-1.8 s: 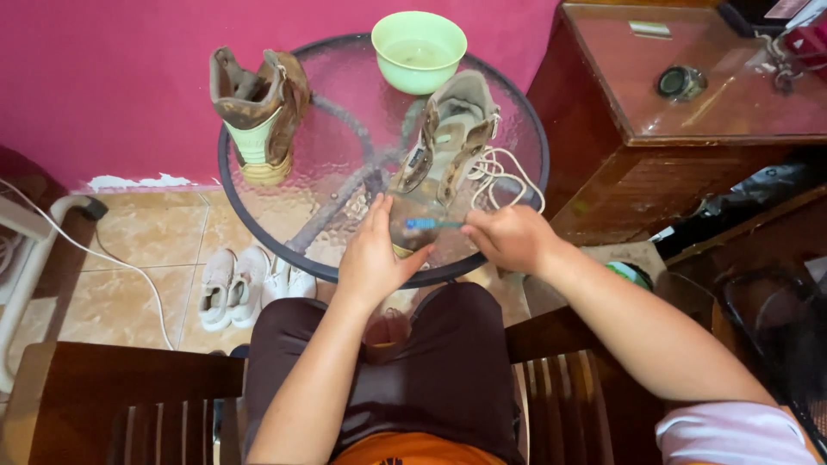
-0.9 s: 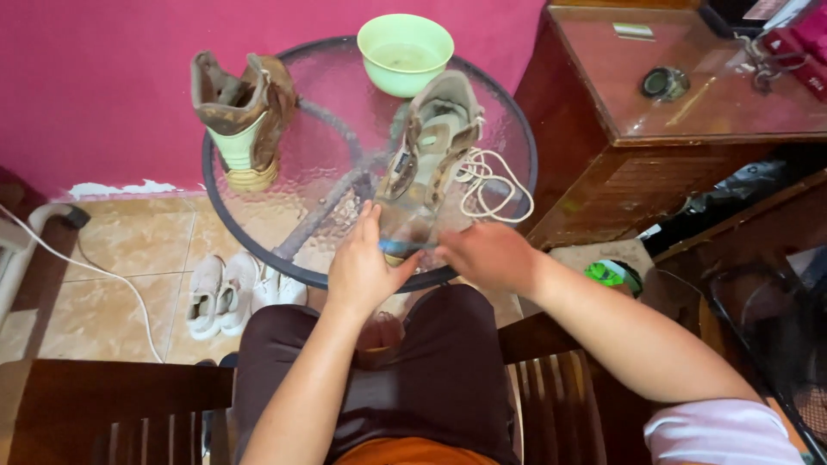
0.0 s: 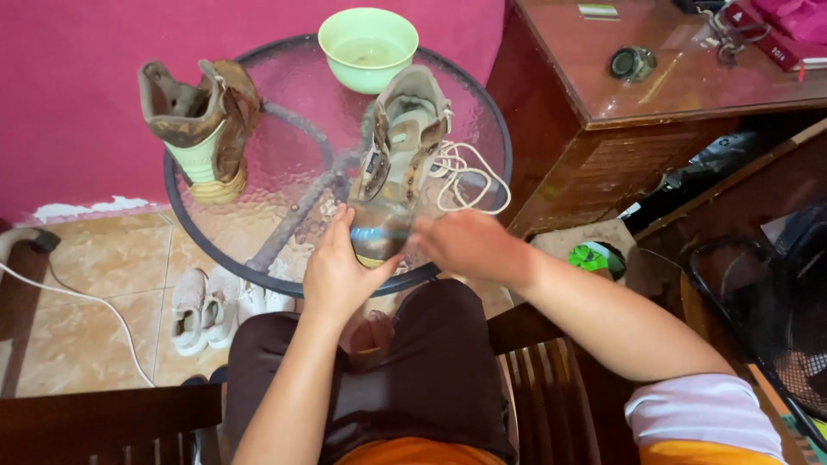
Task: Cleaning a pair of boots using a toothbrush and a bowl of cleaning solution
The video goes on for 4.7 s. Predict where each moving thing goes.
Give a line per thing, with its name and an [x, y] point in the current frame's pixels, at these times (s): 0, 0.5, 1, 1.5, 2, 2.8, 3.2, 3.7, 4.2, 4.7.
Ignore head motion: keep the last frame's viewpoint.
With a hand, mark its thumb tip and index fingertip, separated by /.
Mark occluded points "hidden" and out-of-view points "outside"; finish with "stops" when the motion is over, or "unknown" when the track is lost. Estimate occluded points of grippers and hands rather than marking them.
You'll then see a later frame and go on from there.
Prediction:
blue toothbrush: [388, 234] [415, 211] [390, 250] [415, 205] [420, 228] [393, 235] [401, 211] [391, 248] [411, 203] [404, 229]
right hand: [411, 244]/[426, 241] [439, 220]/[450, 221] [422, 251]/[426, 247] [437, 212]/[449, 216] [442, 234]/[449, 234] [415, 242]/[433, 240] [421, 222]/[446, 223] [417, 250]/[433, 247] [433, 212]/[444, 215] [429, 234]/[434, 231]

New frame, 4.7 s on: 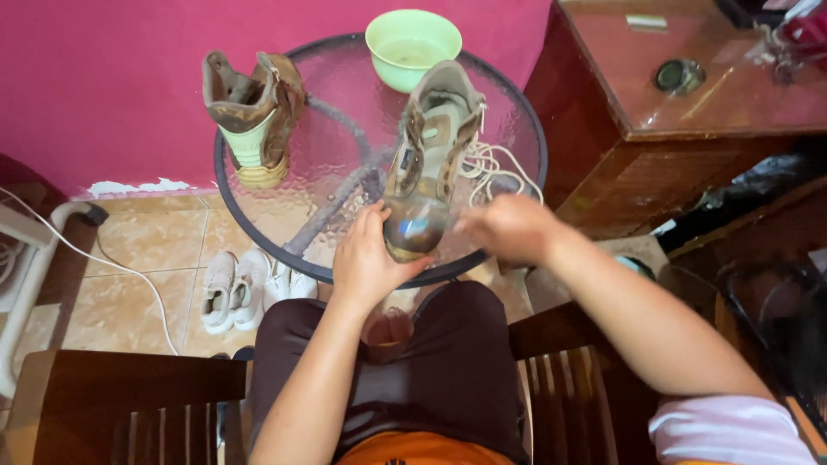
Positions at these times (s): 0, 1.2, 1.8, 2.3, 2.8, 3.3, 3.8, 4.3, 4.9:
brown unlaced boot: [433, 156] [433, 157] [434, 159] [434, 159] [434, 150] [435, 155] [442, 165] [410, 167] [410, 174]
blue toothbrush: [434, 226] [458, 216] [456, 222] [449, 229] [530, 100] [434, 30] [454, 36] [490, 128] [440, 212]
left hand: [427, 265]/[388, 214] [424, 260]/[389, 213] [425, 260]/[390, 214] [424, 259]/[389, 210] [430, 260]/[398, 194] [437, 254]/[403, 198] [439, 268]/[409, 205] [418, 259]/[386, 213] [410, 262]/[377, 220]
right hand: [458, 232]/[463, 230] [483, 224]/[479, 222] [477, 227]/[473, 226] [478, 237]/[468, 228] [557, 133]/[553, 116] [464, 16]/[461, 27] [473, 41]/[484, 50] [518, 166]/[510, 165] [480, 237]/[473, 223]

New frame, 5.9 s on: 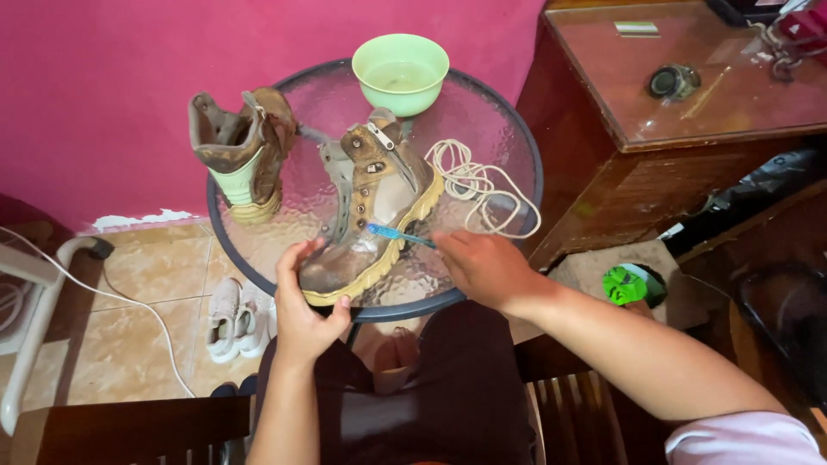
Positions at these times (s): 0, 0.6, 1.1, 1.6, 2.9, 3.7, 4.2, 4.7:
brown unlaced boot: [375, 207] [372, 213] [372, 210] [378, 212] [382, 216] [369, 218] [375, 224] [388, 224]
blue toothbrush: [403, 236] [429, 197] [395, 251] [401, 233] [449, 182] [452, 186] [435, 191] [422, 193]
left hand: [353, 295]/[308, 244] [344, 279]/[318, 260] [340, 278]/[317, 259] [348, 280]/[323, 262] [351, 289]/[329, 267] [342, 286]/[318, 268] [352, 300]/[325, 276] [363, 303]/[339, 278]
right hand: [444, 258]/[430, 243] [449, 222]/[439, 211] [437, 272]/[428, 264] [429, 263]/[417, 248] [478, 208]/[474, 203] [470, 211]/[467, 213] [461, 229]/[456, 228] [455, 218]/[442, 244]

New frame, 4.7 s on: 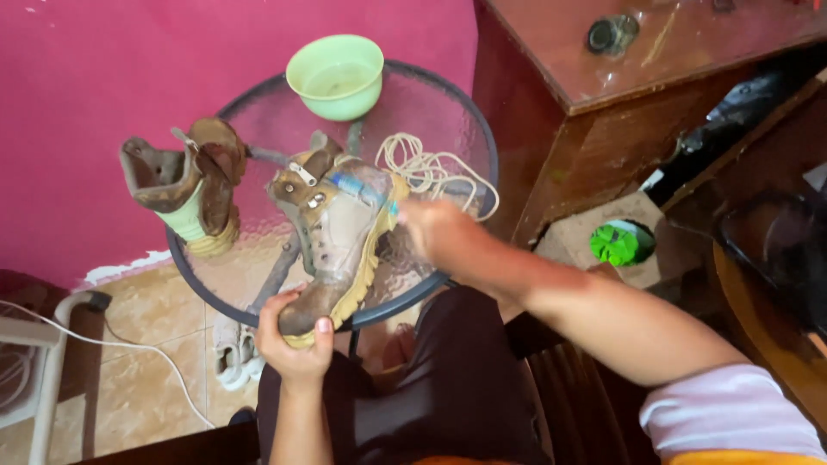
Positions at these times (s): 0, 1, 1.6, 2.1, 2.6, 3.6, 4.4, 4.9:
brown unlaced boot: [336, 234] [350, 236] [352, 235] [349, 236] [331, 223] [323, 225] [333, 224] [361, 236]
blue toothbrush: [368, 195] [373, 216] [389, 234] [392, 202] [378, 202] [389, 216] [396, 219] [388, 217]
left hand: [322, 316]/[297, 297] [350, 316]/[316, 297] [331, 316]/[302, 293] [320, 313]/[295, 288] [306, 301]/[286, 284] [298, 295]/[280, 282] [305, 300]/[284, 282] [350, 323]/[320, 294]
right hand: [406, 214]/[399, 242] [423, 224]/[407, 213] [431, 243]/[421, 237] [431, 216]/[414, 200] [412, 285]/[395, 272] [416, 247]/[409, 234] [424, 244]/[425, 241] [438, 221]/[428, 215]

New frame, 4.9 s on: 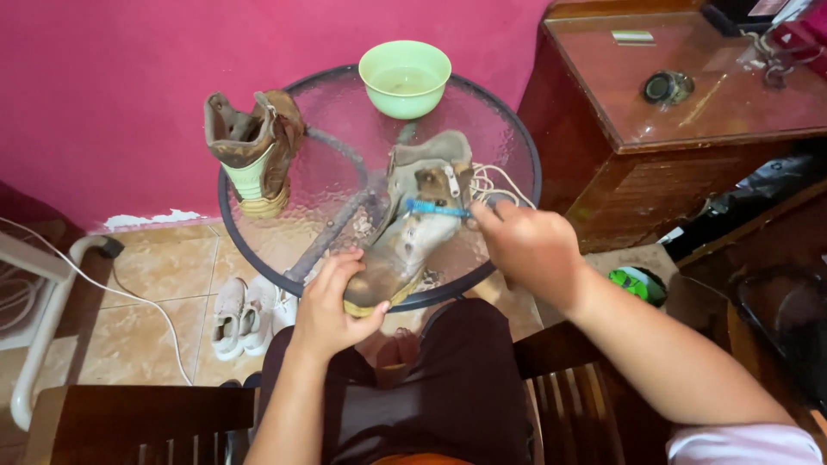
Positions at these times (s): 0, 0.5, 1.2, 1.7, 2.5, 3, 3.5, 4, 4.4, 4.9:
blue toothbrush: [443, 211] [434, 253] [486, 204] [450, 229] [452, 227] [452, 238] [449, 228] [457, 220] [500, 189] [469, 222]
left hand: [387, 303]/[365, 270] [392, 313]/[370, 280] [457, 186]/[473, 177] [450, 172]/[458, 182] [428, 177]/[436, 187] [409, 192]/[418, 200] [414, 192]/[419, 203] [417, 192]/[426, 201] [414, 192]/[425, 198] [450, 238]/[458, 221]
right hand: [490, 224]/[482, 216] [469, 264]/[468, 257] [519, 210]/[508, 199] [490, 230]/[482, 219] [492, 233]/[476, 219] [489, 242]/[475, 229] [492, 237]/[481, 218] [498, 231]/[492, 217] [540, 201]/[534, 189] [505, 223]/[484, 214]

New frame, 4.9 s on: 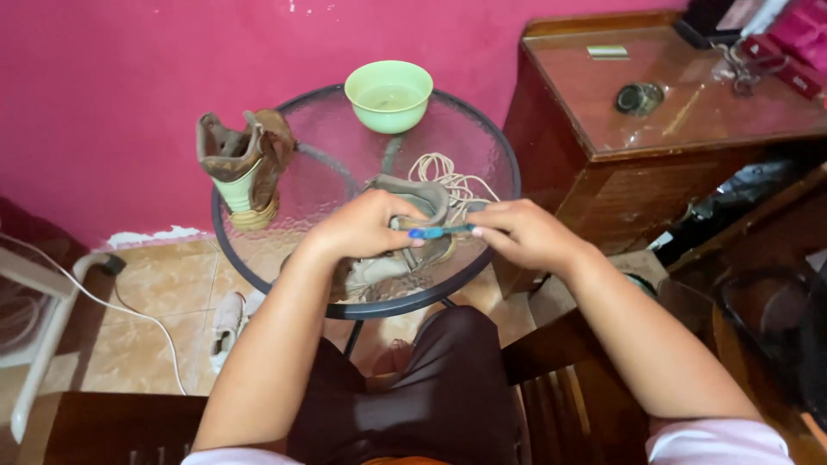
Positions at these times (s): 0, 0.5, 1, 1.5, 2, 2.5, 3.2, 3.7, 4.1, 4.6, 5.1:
blue toothbrush: [445, 231] [430, 222] [436, 241] [420, 266] [425, 263] [436, 260] [444, 258] [446, 222] [426, 247] [424, 237] [421, 237]
left hand: [424, 246]/[433, 230] [417, 246]/[425, 229] [414, 234]/[424, 223] [393, 244]/[408, 232] [381, 228]/[392, 216] [384, 244]/[395, 231] [384, 246]/[396, 234] [385, 244]/[395, 231] [386, 249]/[399, 235] [386, 246]/[396, 234] [393, 255]/[399, 237]
right hand: [478, 231]/[458, 223] [464, 234]/[454, 220] [467, 239]/[458, 231] [452, 261]/[442, 253] [461, 261]/[457, 251] [466, 258]/[458, 248] [473, 254]/[461, 253] [476, 229]/[467, 217] [462, 252]/[456, 241] [461, 252]/[454, 235] [455, 241]/[453, 244]

